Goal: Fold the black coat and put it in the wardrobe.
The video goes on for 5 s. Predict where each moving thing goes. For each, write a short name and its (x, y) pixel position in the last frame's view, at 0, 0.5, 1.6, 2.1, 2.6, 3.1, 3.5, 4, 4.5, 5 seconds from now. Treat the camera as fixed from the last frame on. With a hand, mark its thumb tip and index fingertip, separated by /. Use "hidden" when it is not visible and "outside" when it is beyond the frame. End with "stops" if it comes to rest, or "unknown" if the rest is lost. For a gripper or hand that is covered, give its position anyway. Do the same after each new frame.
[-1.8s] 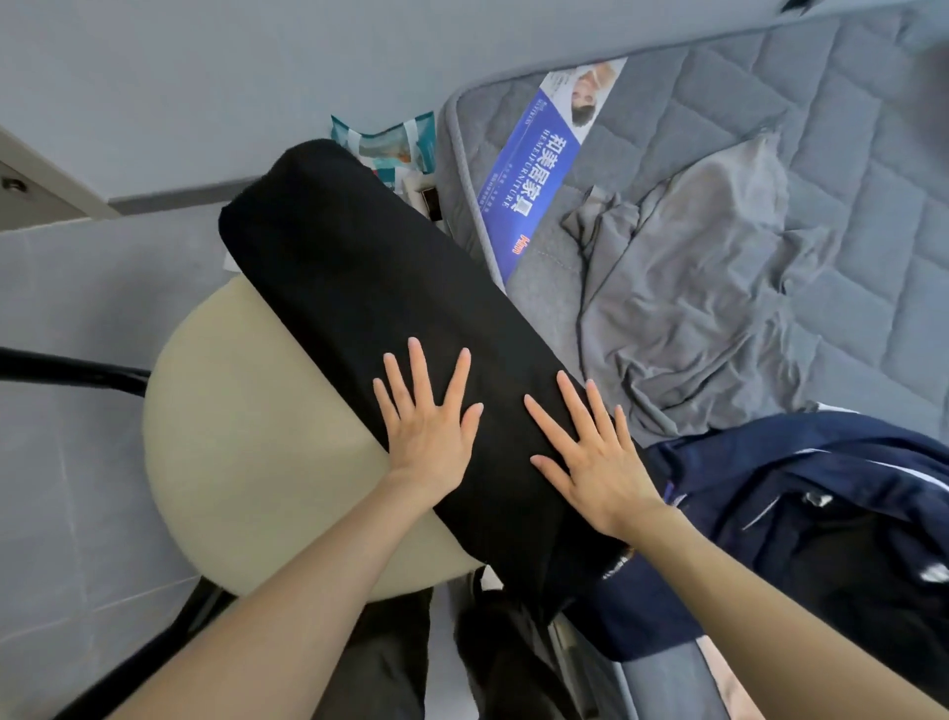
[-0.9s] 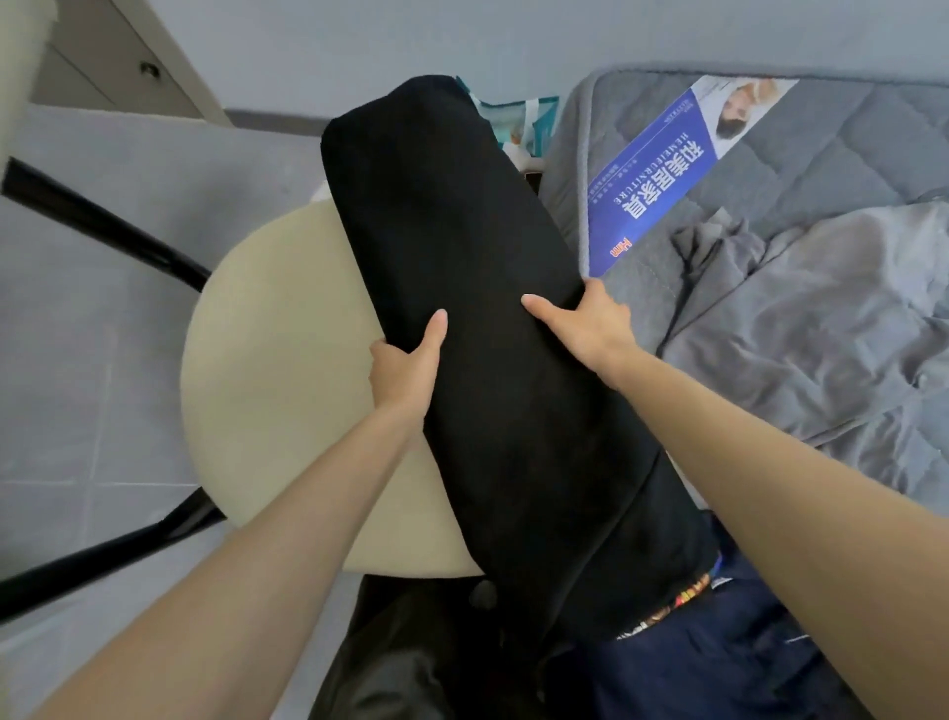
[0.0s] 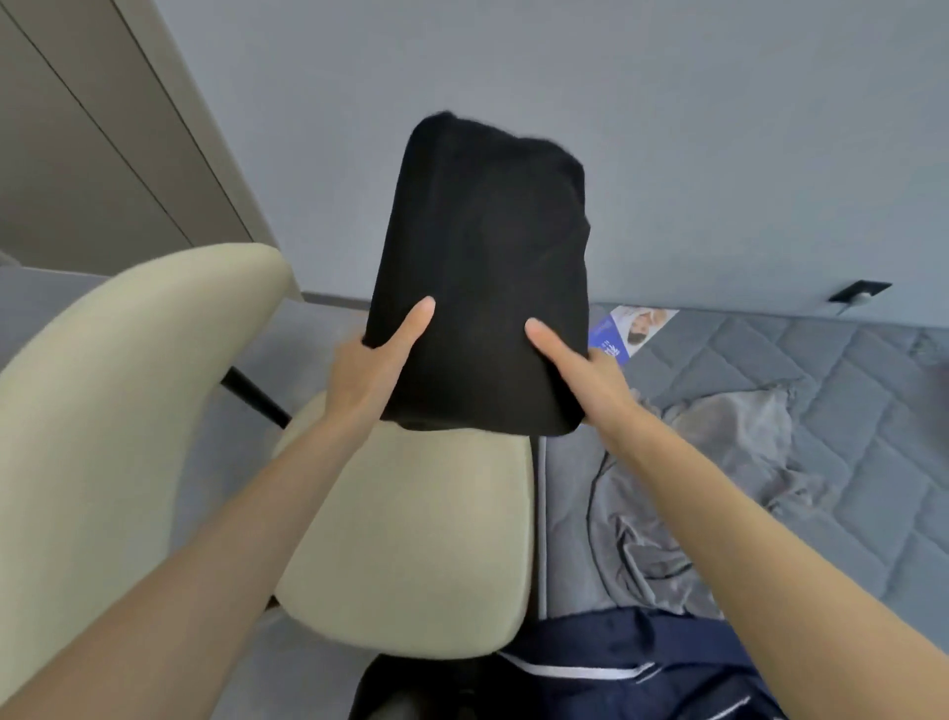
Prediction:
black coat: (482, 282) (469, 512) (455, 481) (457, 488) (433, 632) outside hidden hidden hidden hidden
left hand: (427, 302)/(402, 321) (424, 510)/(409, 515) (414, 442)/(399, 414) (415, 451)/(387, 427) (354, 598)/(298, 538) unknown
right hand: (526, 323)/(537, 347) (510, 527)/(536, 510) (470, 435)/(497, 403) (475, 449)/(506, 413) (478, 588)/(520, 499) unknown

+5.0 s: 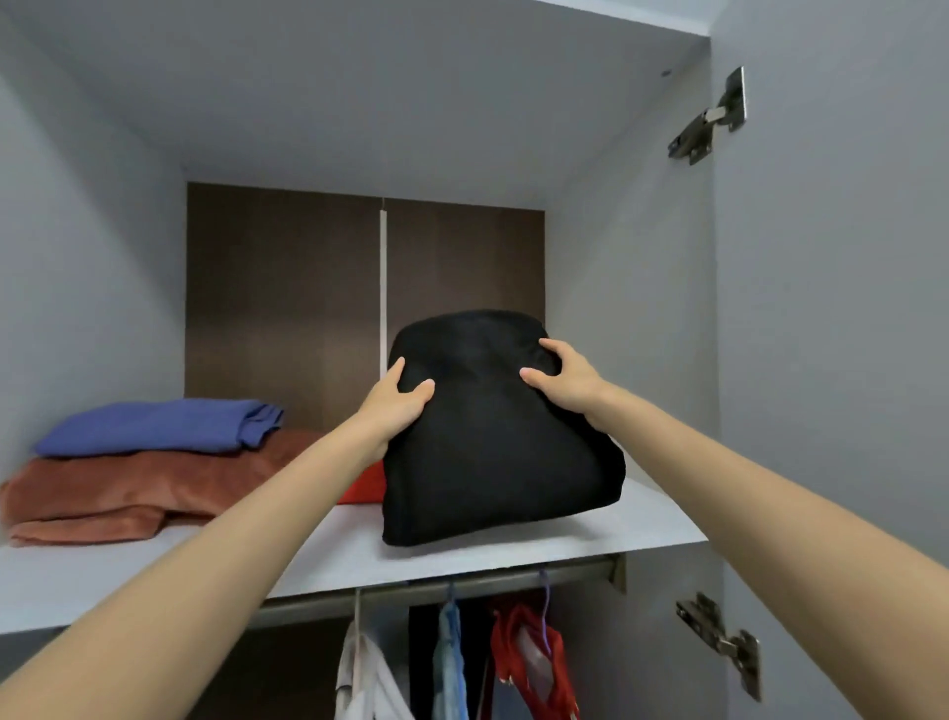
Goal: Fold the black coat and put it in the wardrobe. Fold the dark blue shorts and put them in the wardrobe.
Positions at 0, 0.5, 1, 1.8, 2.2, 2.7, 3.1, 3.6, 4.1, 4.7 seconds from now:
black coat: (492, 430) (513, 464) (515, 453) (534, 485) (534, 485) hidden hidden hidden hidden hidden
left hand: (431, 378)/(402, 354) (470, 424)/(454, 420) (474, 394)/(474, 382) outside/(631, 622) unknown
right hand: (519, 367)/(538, 339) (525, 413)/(529, 406) (528, 390)/(522, 382) outside/(779, 680) unknown

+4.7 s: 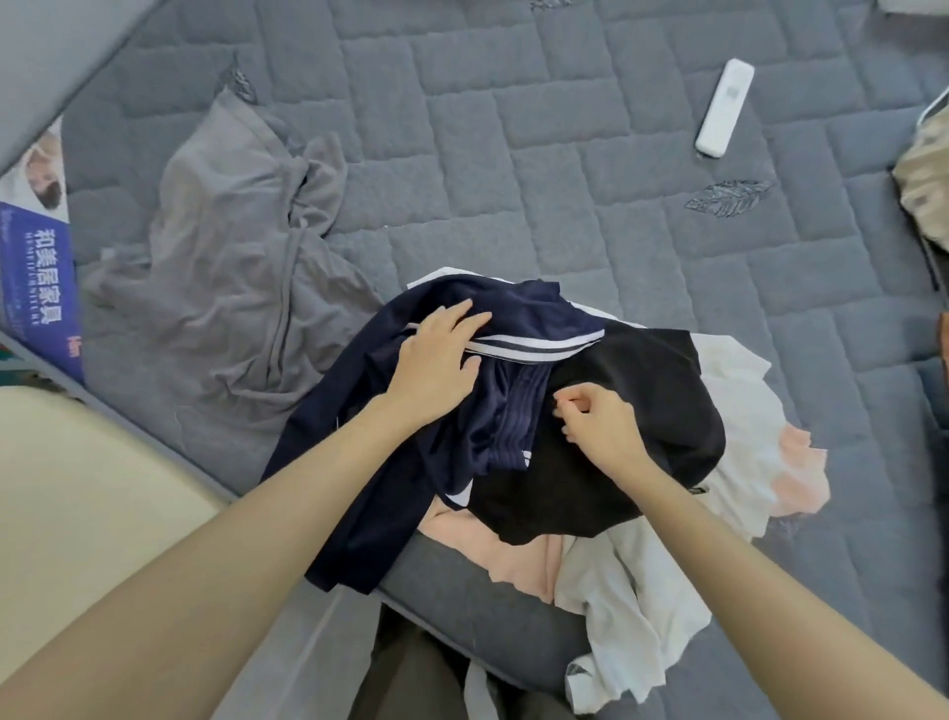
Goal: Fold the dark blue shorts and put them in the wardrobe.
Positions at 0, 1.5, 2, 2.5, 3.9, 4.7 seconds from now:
navy pants with white stripes: (437, 408) outside outside hidden hidden outside
right hand: (564, 401)/(555, 398) outside unknown

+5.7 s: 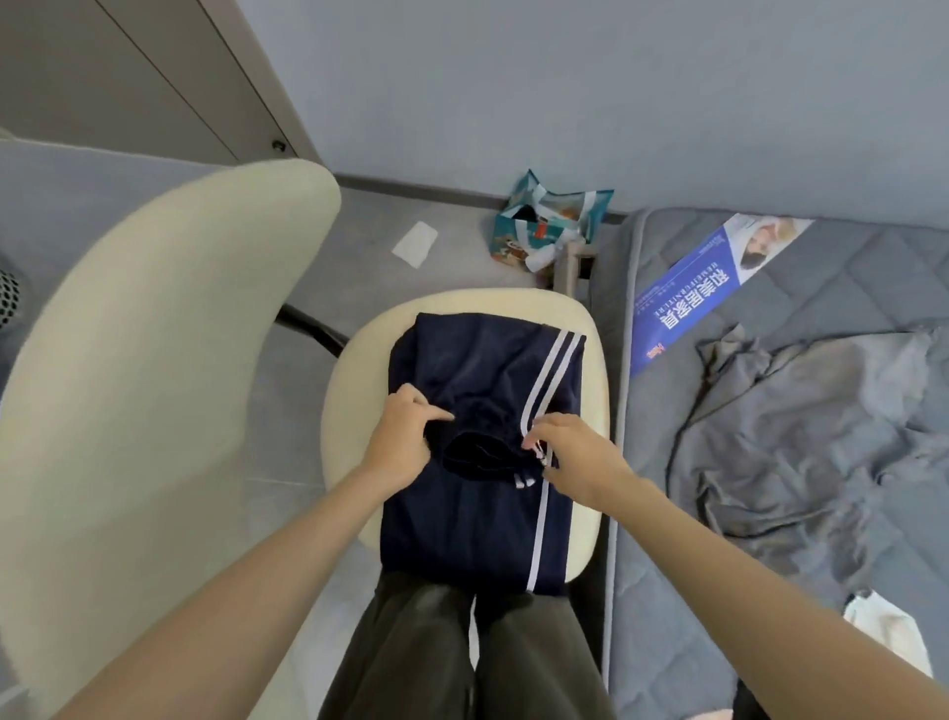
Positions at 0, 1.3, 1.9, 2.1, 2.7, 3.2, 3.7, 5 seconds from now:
navy pants with white stripes: (482, 453) (491, 403) (495, 429) (488, 447) (490, 452) (492, 456) (495, 379) (483, 438)
left hand: (414, 434)/(451, 415) (431, 262)/(447, 261) (407, 386)/(460, 340) (396, 466)/(456, 397) (485, 407)/(481, 359) (463, 392)/(451, 345) (449, 287)/(470, 259) (469, 399)/(419, 371)
right hand: (550, 467)/(524, 442) (588, 282)/(582, 259) (602, 425)/(579, 401) (574, 489)/(552, 456) (511, 416)/(524, 366) (528, 390)/(552, 360) (613, 297)/(597, 293) (508, 418)/(559, 400)

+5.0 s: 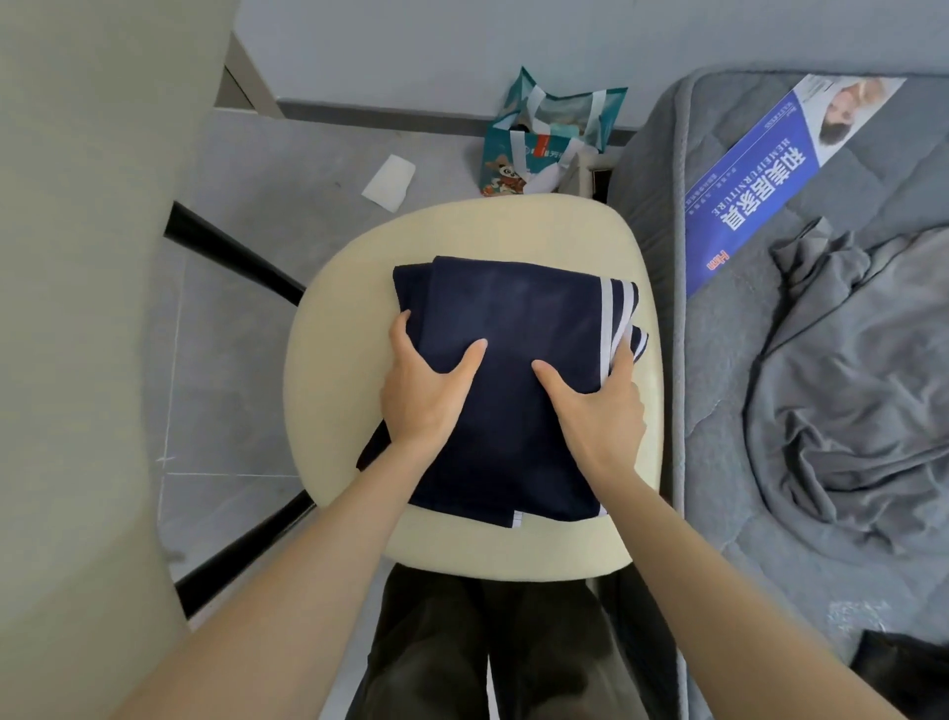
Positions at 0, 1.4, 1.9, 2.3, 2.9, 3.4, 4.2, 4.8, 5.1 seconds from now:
navy pants with white stripes: (504, 389) outside hidden hidden hidden hidden hidden hidden hidden
left hand: (481, 336)/(409, 307) outside unknown
right hand: (538, 357)/(603, 329) outside unknown

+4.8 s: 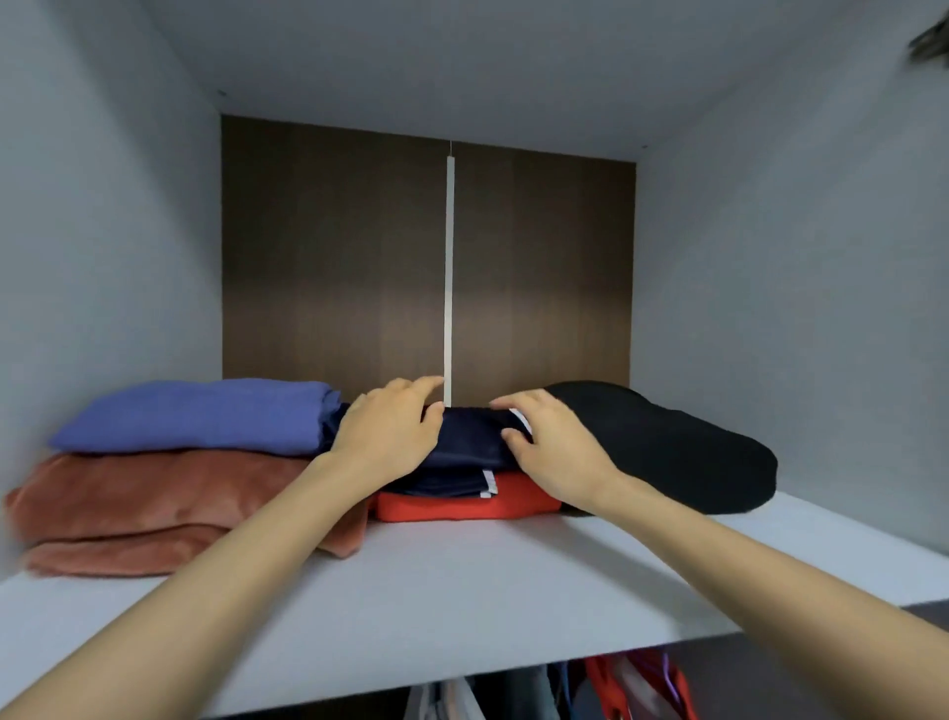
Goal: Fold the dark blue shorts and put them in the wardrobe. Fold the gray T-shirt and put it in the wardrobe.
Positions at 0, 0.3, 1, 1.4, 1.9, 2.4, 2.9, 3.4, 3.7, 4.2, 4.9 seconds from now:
navy pants with white stripes: (467, 448) (546, 461) (546, 461) (546, 461) hidden hidden hidden hidden hidden hidden hidden
left hand: (439, 397)/(443, 367) (525, 418)/(533, 359) unknown
right hand: (507, 423)/(491, 399) (640, 462)/(611, 424) unknown

